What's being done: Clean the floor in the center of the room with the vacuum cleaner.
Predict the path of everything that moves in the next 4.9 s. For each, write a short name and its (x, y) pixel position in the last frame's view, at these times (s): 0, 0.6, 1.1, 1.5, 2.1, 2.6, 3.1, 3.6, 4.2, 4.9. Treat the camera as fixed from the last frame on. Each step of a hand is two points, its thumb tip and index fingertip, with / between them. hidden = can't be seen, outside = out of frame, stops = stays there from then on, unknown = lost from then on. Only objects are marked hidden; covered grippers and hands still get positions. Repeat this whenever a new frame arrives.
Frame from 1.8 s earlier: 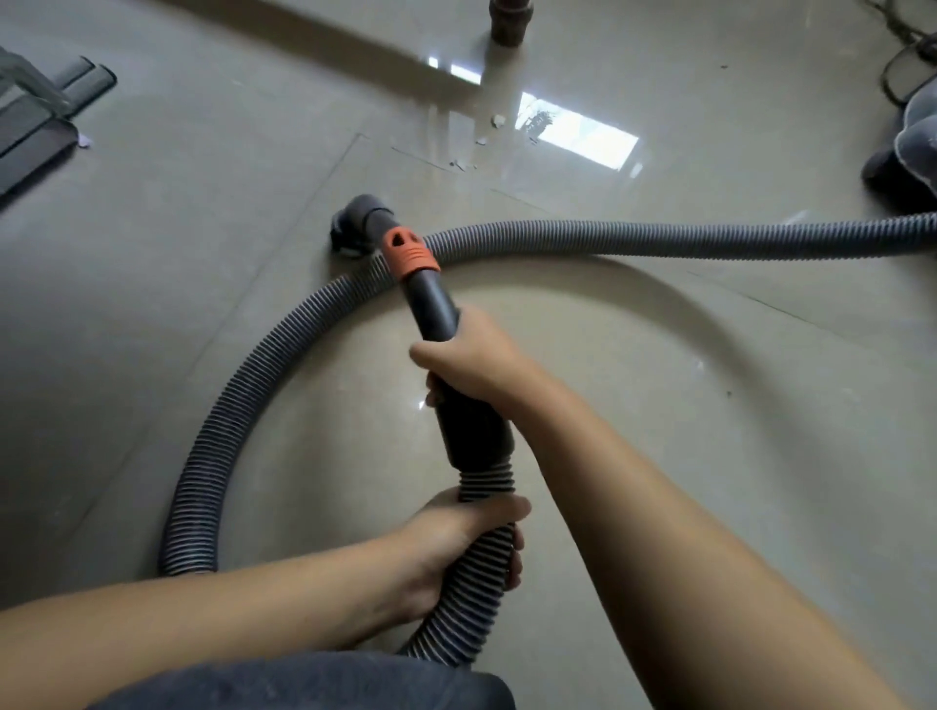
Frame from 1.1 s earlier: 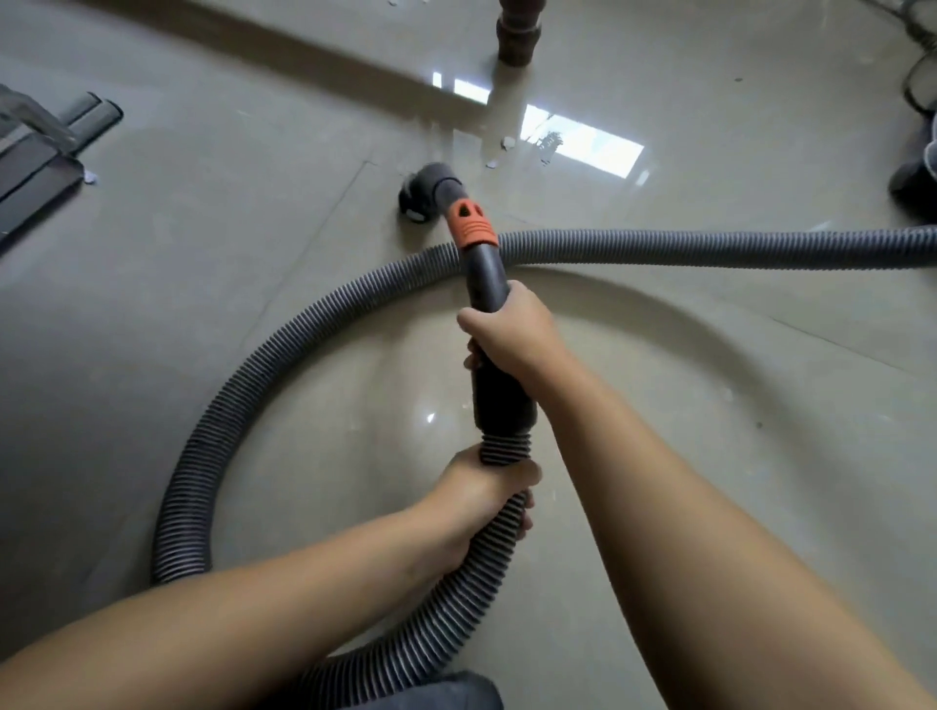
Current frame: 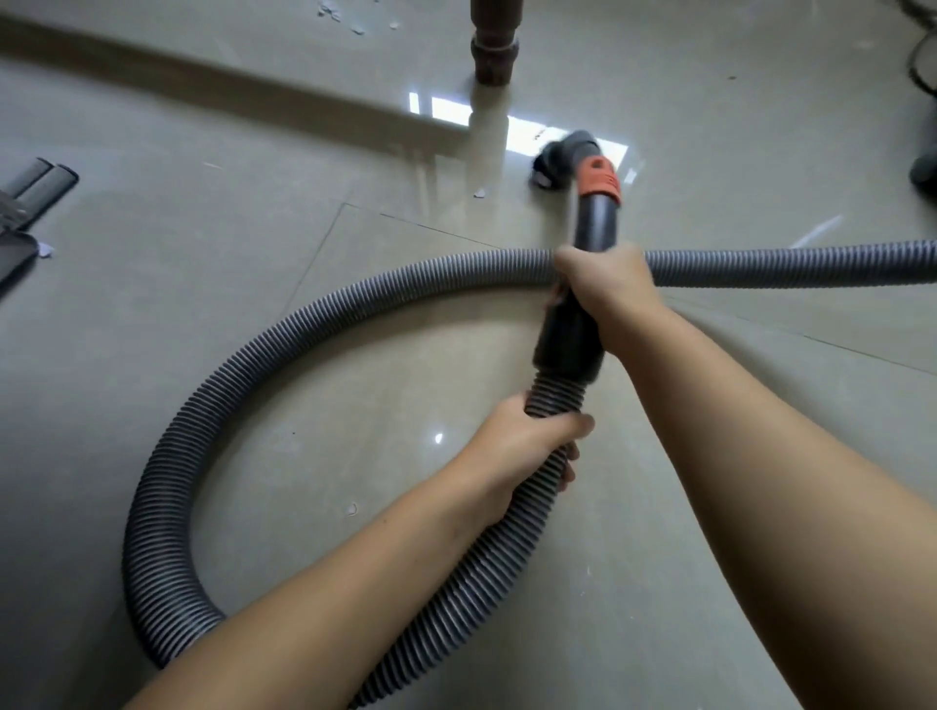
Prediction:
black vacuum wand with orange collar and ribbed hose: (596, 224) (586, 351) (817, 681) outside outside outside (584, 664) outside (861, 701) (780, 643)
left hand: (588, 425)/(573, 425) (657, 608)/(634, 605) outside outside outside outside unknown
right hand: (554, 263)/(564, 269) (573, 413)/(585, 392) outside (878, 682)/(887, 671) outside outside outside/(580, 709) outside outside/(773, 702) (708, 671)/(721, 652)

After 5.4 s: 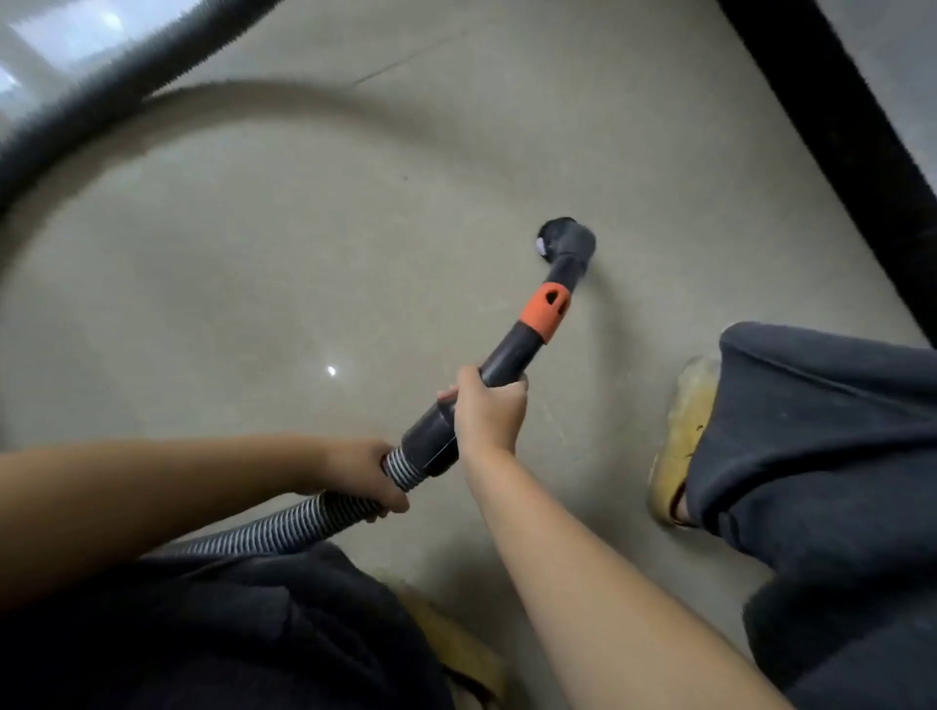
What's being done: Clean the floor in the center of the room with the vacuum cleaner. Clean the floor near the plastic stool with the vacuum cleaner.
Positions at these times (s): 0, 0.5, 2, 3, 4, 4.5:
black vacuum wand with orange collar and ribbed hose: (512, 354) (593, 535) (680, 384) hidden hidden hidden
left hand: (406, 506)/(401, 492) (418, 607)/(420, 595) (543, 468)/(543, 450) unknown
right hand: (463, 370)/(484, 365) (537, 521)/(546, 529) (628, 384)/(635, 389) unknown

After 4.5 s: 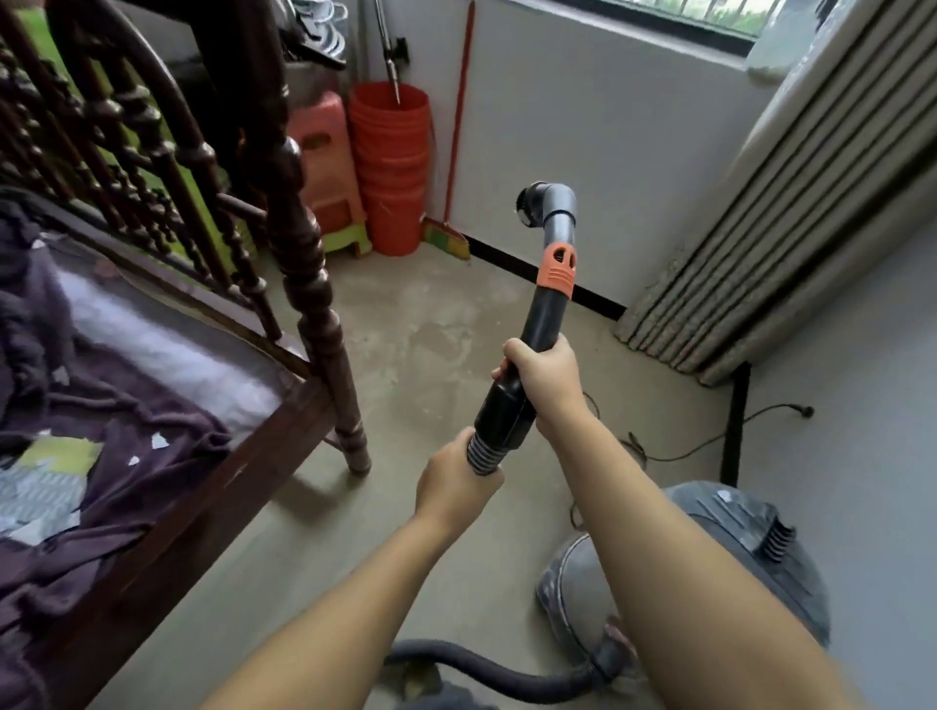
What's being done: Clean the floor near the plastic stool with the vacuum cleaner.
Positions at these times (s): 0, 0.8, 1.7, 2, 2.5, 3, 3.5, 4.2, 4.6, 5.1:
black vacuum wand with orange collar and ribbed hose: (545, 318) (544, 202) (491, 141) (454, 127) (427, 112) (395, 103) (320, 102) (297, 137) (360, 136) (383, 142)
left hand: (489, 468)/(487, 456) (525, 322)/(526, 319) (480, 248)/(481, 244) (476, 230)/(471, 229) (465, 196)/(460, 190) (439, 173)/(431, 170) (395, 160)/(390, 164) (374, 176)/(373, 184) (426, 176)/(425, 180) (442, 184)/(431, 191)
right hand: (507, 352)/(520, 344) (525, 231)/(531, 224) (476, 168)/(482, 161) (447, 156)/(450, 149) (426, 135)/(428, 130) (398, 118)/(398, 111) (333, 115)/(329, 106) (311, 153)/(308, 144) (370, 152)/(369, 148) (392, 159)/(391, 155)

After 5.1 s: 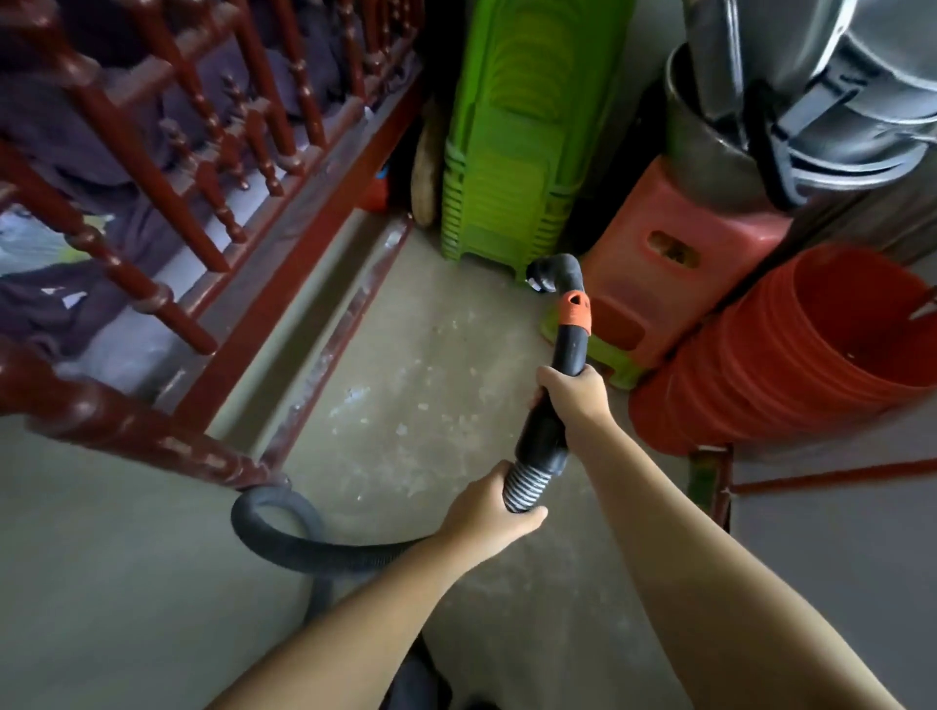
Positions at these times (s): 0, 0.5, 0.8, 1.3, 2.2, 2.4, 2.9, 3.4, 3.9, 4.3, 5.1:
black vacuum wand with orange collar and ribbed hose: (570, 350) (519, 341) (522, 372) (510, 363) (487, 376) (499, 368) (484, 366) (504, 352) (513, 335) (500, 332) (459, 319)
left hand: (542, 508)/(525, 485) (524, 456)/(515, 455) (513, 446)/(499, 447) (510, 429)/(505, 426) (491, 439)/(486, 437) (498, 429)/(493, 428) (496, 427)/(491, 427) (501, 409)/(496, 409) (504, 389)/(499, 390) (499, 386)/(495, 387) (483, 369)/(479, 371)
right hand: (541, 383)/(551, 376) (505, 368)/(511, 362) (507, 386)/(515, 384) (498, 376)/(503, 375) (475, 389)/(481, 387) (488, 378)/(493, 376) (475, 379)/(479, 377) (491, 361)/(495, 361) (500, 343)/(503, 344) (488, 340)/(492, 342) (455, 330)/(458, 330)

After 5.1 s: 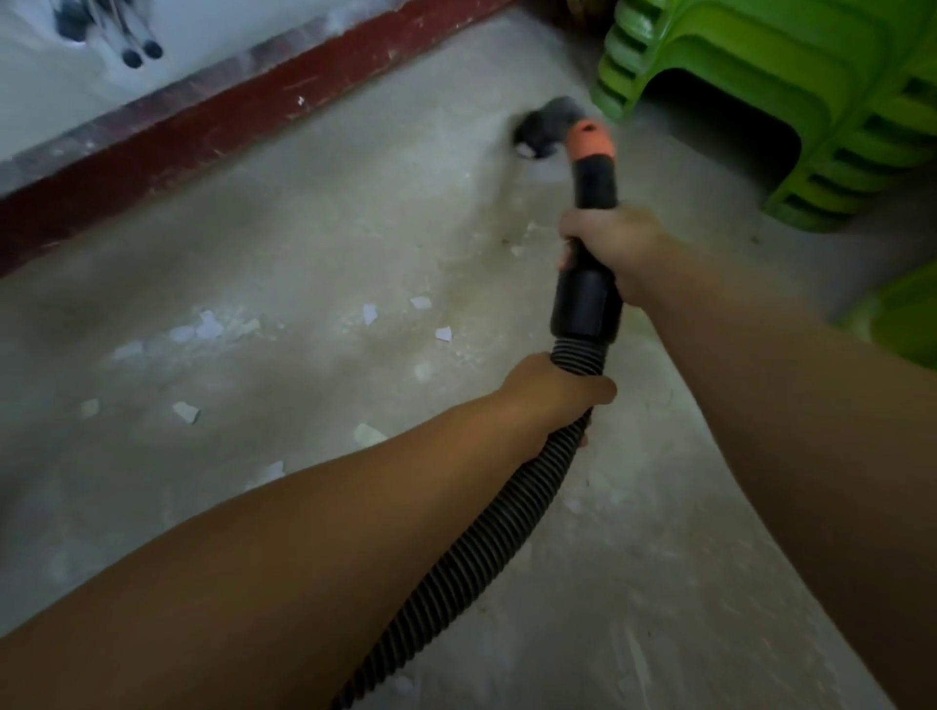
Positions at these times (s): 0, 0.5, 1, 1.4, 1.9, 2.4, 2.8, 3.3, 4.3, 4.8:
black vacuum wand with orange collar and ribbed hose: (594, 186) (489, 186) (510, 263) (658, 270) (675, 327) (683, 375) (450, 476) (495, 535) (587, 289) (611, 222)
left hand: (611, 393)/(594, 394) (594, 376)/(576, 387) (581, 496)/(563, 507) (635, 507)/(610, 513) (659, 602)/(631, 599) (650, 679)/(621, 698) outside outside (584, 521)/(562, 534) (568, 412)/(543, 419)
right hand: (562, 237)/(570, 236) (485, 246)/(488, 246) (489, 324)/(494, 331) (599, 312)/(615, 316) (614, 367)/(633, 369) (611, 409)/(633, 420) (438, 555)/(444, 543) (468, 621)/(481, 616) (545, 327)/(559, 327) (571, 254)/(576, 260)

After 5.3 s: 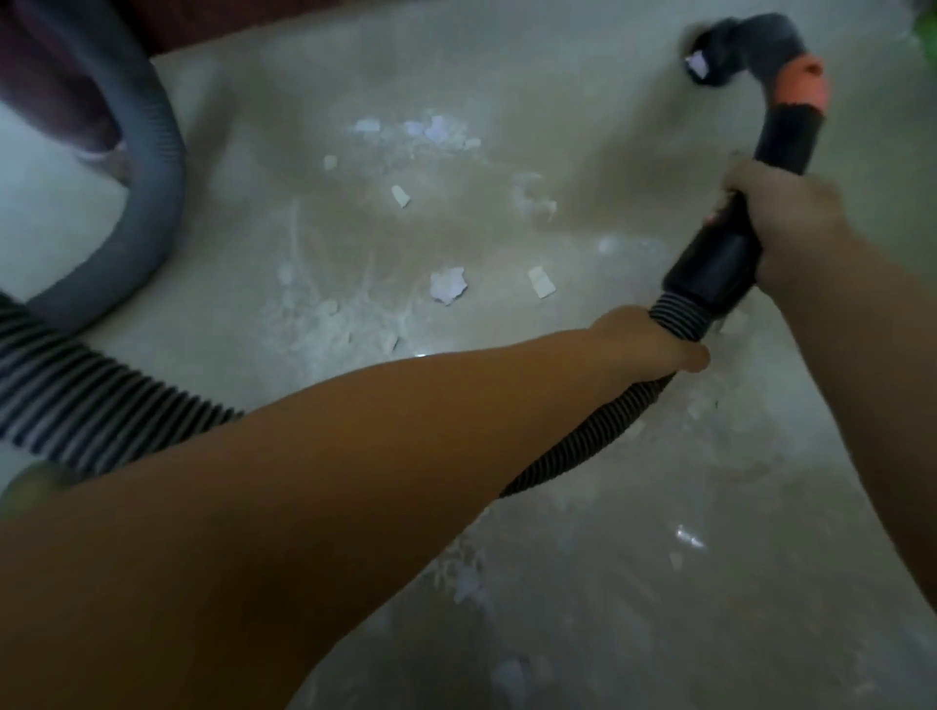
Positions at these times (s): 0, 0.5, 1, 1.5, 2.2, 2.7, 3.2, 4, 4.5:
black vacuum wand with orange collar and ribbed hose: (786, 141) (391, 252) (251, 391) (384, 352) (181, 339) (356, 262) (450, 286) (365, 187) (558, 423)
left hand: (701, 364)/(670, 363) (449, 536)/(428, 538) (357, 695)/(322, 695) (416, 652)/(386, 647) (300, 604)/(255, 610) (346, 507)/(329, 487) (366, 509)/(345, 487) (366, 421)/(349, 393) (394, 656)/(389, 603)
right hand: (713, 188)/(729, 192) (379, 315)/(383, 320) (257, 448)/(261, 452) (374, 397)/(394, 394) (207, 391)/(206, 392) (340, 308)/(340, 311) (415, 313)/(443, 311) (343, 237)/(356, 241) (488, 438)/(512, 438)

